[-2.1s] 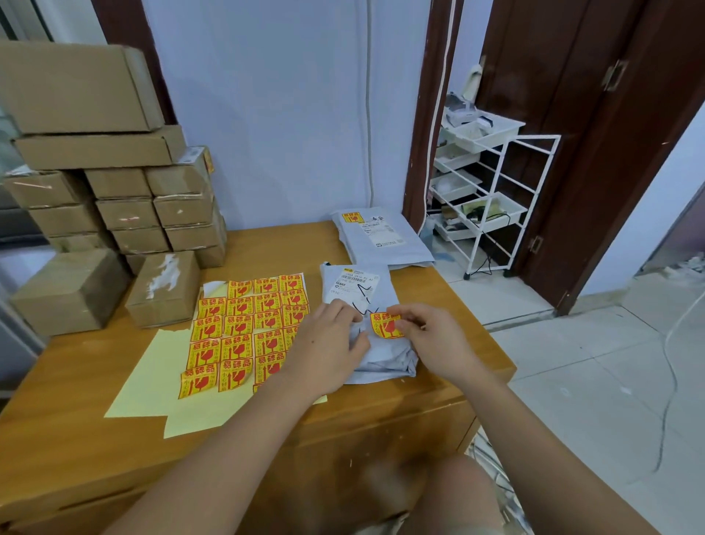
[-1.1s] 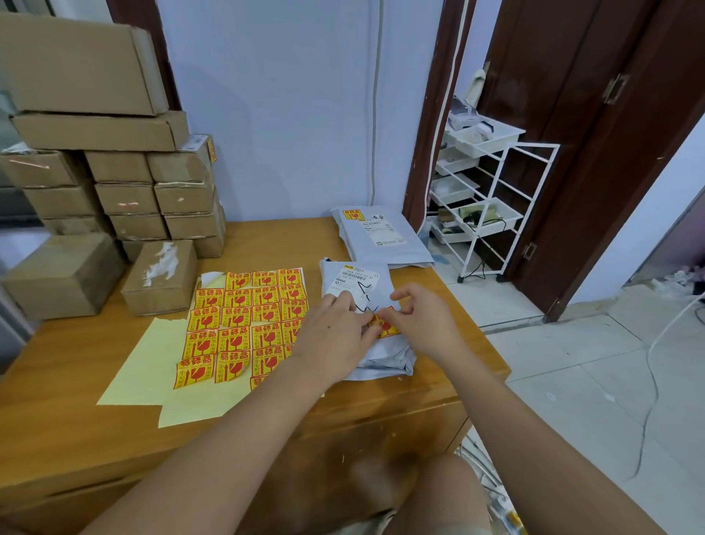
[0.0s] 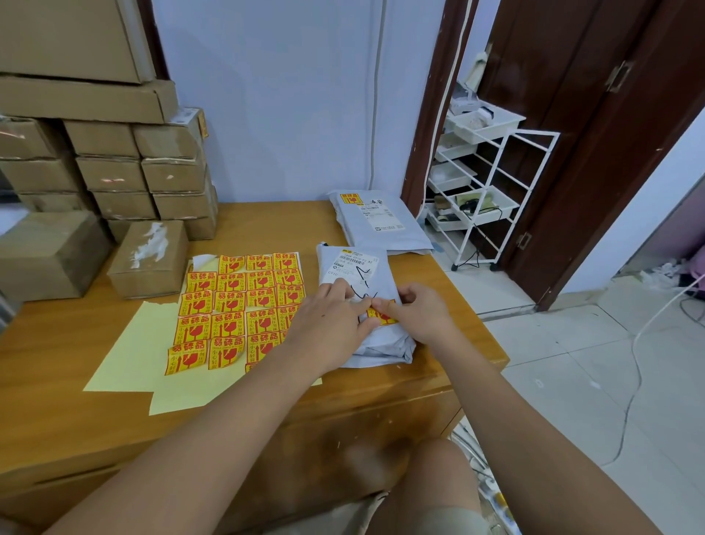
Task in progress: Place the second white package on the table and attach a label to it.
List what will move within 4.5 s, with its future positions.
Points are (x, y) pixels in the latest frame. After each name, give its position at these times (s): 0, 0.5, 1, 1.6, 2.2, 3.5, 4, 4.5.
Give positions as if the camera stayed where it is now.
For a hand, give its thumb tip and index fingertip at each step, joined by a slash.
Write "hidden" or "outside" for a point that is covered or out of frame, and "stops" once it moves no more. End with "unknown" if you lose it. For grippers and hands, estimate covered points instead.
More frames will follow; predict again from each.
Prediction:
left hand: (376, 313)/(371, 293) (375, 313)/(370, 291) (375, 311)/(369, 291) (374, 314)/(367, 288) (373, 318)/(363, 289) (375, 320)/(353, 287) (375, 319)/(352, 287) (372, 318)/(369, 290)
right hand: (371, 298)/(386, 297) (384, 295)/(386, 296) (393, 290)/(388, 300) (382, 311)/(380, 297) (392, 320)/(383, 295) (355, 316)/(365, 274) (353, 305)/(375, 273) (377, 298)/(376, 283)

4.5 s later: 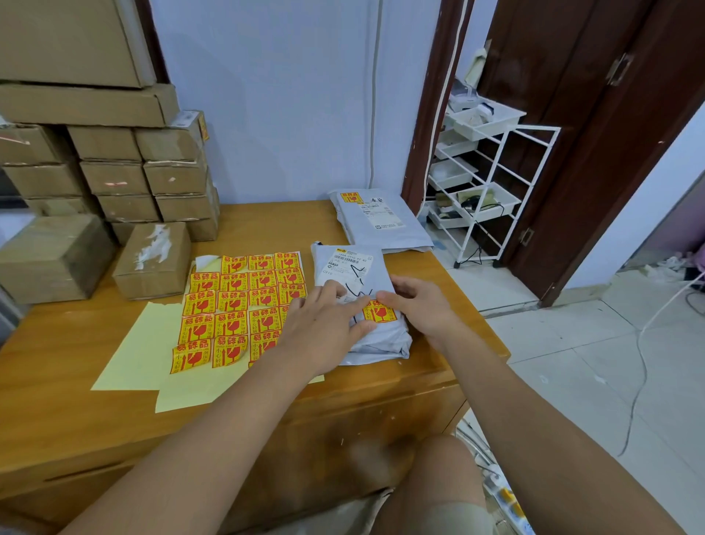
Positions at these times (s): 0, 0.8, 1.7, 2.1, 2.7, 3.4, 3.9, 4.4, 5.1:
left hand: (373, 315)/(370, 288) (375, 312)/(366, 295) (376, 316)/(367, 302) (374, 319)/(366, 303) (374, 320)/(365, 303) (373, 315)/(367, 293) (376, 334)/(372, 301) (376, 355)/(387, 316) (354, 304)/(326, 269)
right hand: (378, 295)/(377, 281) (374, 295)/(368, 283) (374, 303)/(367, 288) (372, 318)/(366, 287) (365, 298)/(380, 286) (379, 296)/(378, 291) (379, 297)/(377, 288) (381, 315)/(375, 291) (363, 301)/(379, 274)

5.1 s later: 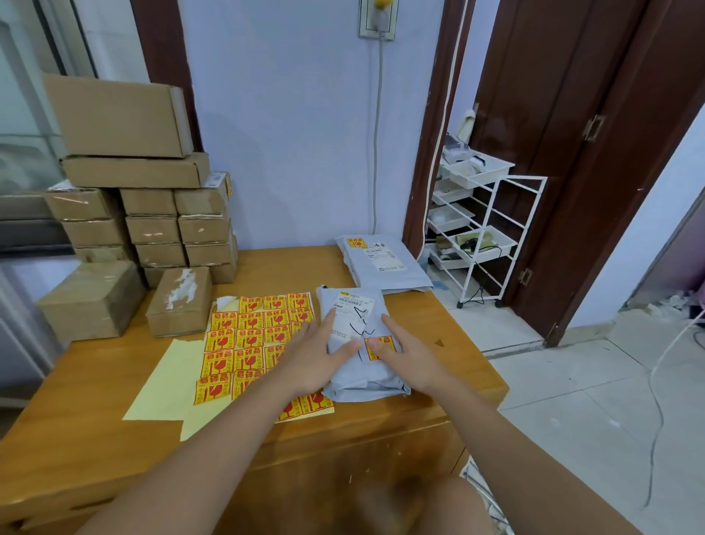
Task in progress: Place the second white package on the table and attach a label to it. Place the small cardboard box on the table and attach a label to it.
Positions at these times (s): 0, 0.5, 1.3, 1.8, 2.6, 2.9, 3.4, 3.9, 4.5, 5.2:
white mailer package with black scribble: (360, 342) (353, 305) (324, 259) stops
yellow and red fragile sticker: (380, 347) (373, 316) (340, 257) (337, 263) stops
small taped cardboard box: (93, 299) (93, 299) (93, 299) (93, 299) (93, 299) (93, 299) (92, 297) (88, 277) (301, 284) (386, 320)
left hand: (361, 337)/(335, 306) (354, 309)/(325, 275) (330, 251)/(311, 240) (330, 254)/(313, 250) (195, 259)/(183, 253) (58, 286)/(40, 268) (51, 317)/(20, 284) outside (268, 271)/(258, 255) (377, 294)/(376, 285)
right hand: (368, 335)/(383, 311) (359, 307)/(379, 279) (331, 249)/(344, 238) (332, 256)/(340, 248) (218, 265)/(216, 251) (82, 290)/(111, 260) (21, 308)/(85, 266) (28, 296)/(71, 235) (270, 290)/(296, 245) (370, 307)/(387, 279)

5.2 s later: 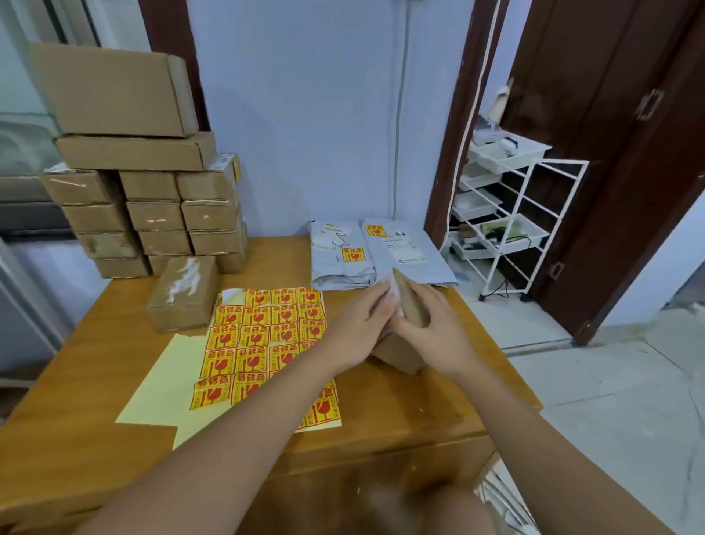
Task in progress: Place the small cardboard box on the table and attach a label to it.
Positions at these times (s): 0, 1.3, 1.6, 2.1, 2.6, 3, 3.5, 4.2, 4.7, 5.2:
small taped cardboard box: (403, 323) (376, 332) (370, 319) (382, 333) (369, 336) stops
yellow and red fragile sticker: (286, 415) (286, 415) (286, 415) (286, 415) (286, 415) (286, 415) (275, 413) (279, 390) (330, 353) (374, 283)
left hand: (395, 296)/(393, 284) (367, 336)/(360, 300) (373, 336)/(345, 289) (388, 356)/(365, 302) (292, 363)/(298, 337) (257, 422)/(265, 391) (255, 425)/(264, 398) (263, 382)/(264, 405) (309, 346)/(306, 368) (361, 289)/(349, 272)
right hand: (386, 311)/(407, 277) (353, 350)/(374, 294) (372, 318)/(393, 279) (400, 328)/(401, 307) (367, 332)/(380, 290) (265, 441)/(273, 408) (270, 422)/(274, 417) (291, 403)/(292, 396) (343, 349)/(338, 331) (385, 279)/(382, 272)

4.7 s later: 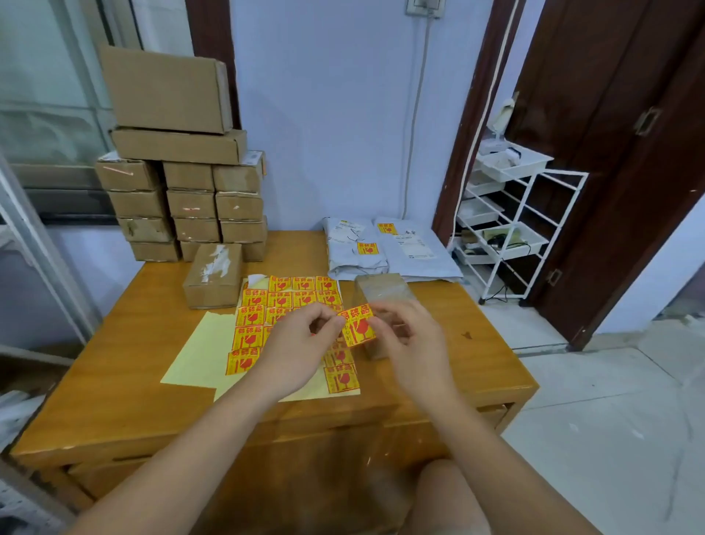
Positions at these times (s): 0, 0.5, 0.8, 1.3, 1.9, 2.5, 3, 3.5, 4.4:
small taped cardboard box: (386, 300) (386, 300) (386, 300) (386, 300) (386, 300) (386, 300) (396, 317) stops
yellow and red fragile sticker: (358, 325) (395, 269) (389, 285) (386, 289) stops
left hand: (341, 318)/(338, 336) (384, 273)/(373, 258) (387, 286)/(377, 275) (392, 294)/(381, 278) (389, 296)/(381, 291) (388, 294)/(381, 289) (390, 299)/(370, 277) (400, 313)/(369, 279) (397, 312)/(374, 279)
right hand: (370, 321)/(367, 305) (405, 266)/(404, 258) (397, 280)/(393, 276) (395, 280)/(390, 276) (378, 274)/(392, 265) (384, 273)/(387, 274) (374, 273)/(390, 272) (372, 295)/(386, 270) (391, 297)/(394, 274)

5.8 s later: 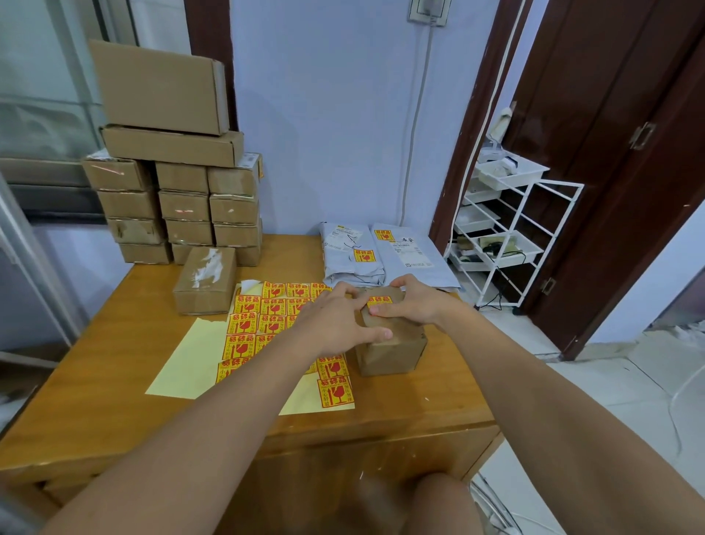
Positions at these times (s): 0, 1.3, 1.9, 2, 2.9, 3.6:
small taped cardboard box: (389, 333) (390, 336) (390, 333) (389, 333) (389, 333) (415, 307)
yellow and red fragile sticker: (380, 304) (380, 307) (380, 305) (379, 308) (380, 306) (412, 284)
left hand: (392, 330)/(370, 291) (391, 332)/(363, 288) (392, 331)/(360, 289) (393, 332)/(362, 289) (391, 328)/(362, 287) (347, 338)/(341, 312)
right hand: (368, 310)/(392, 287) (365, 288)/(386, 288) (381, 284)/(386, 289) (368, 291)/(387, 286) (381, 313)/(399, 282) (393, 316)/(419, 284)

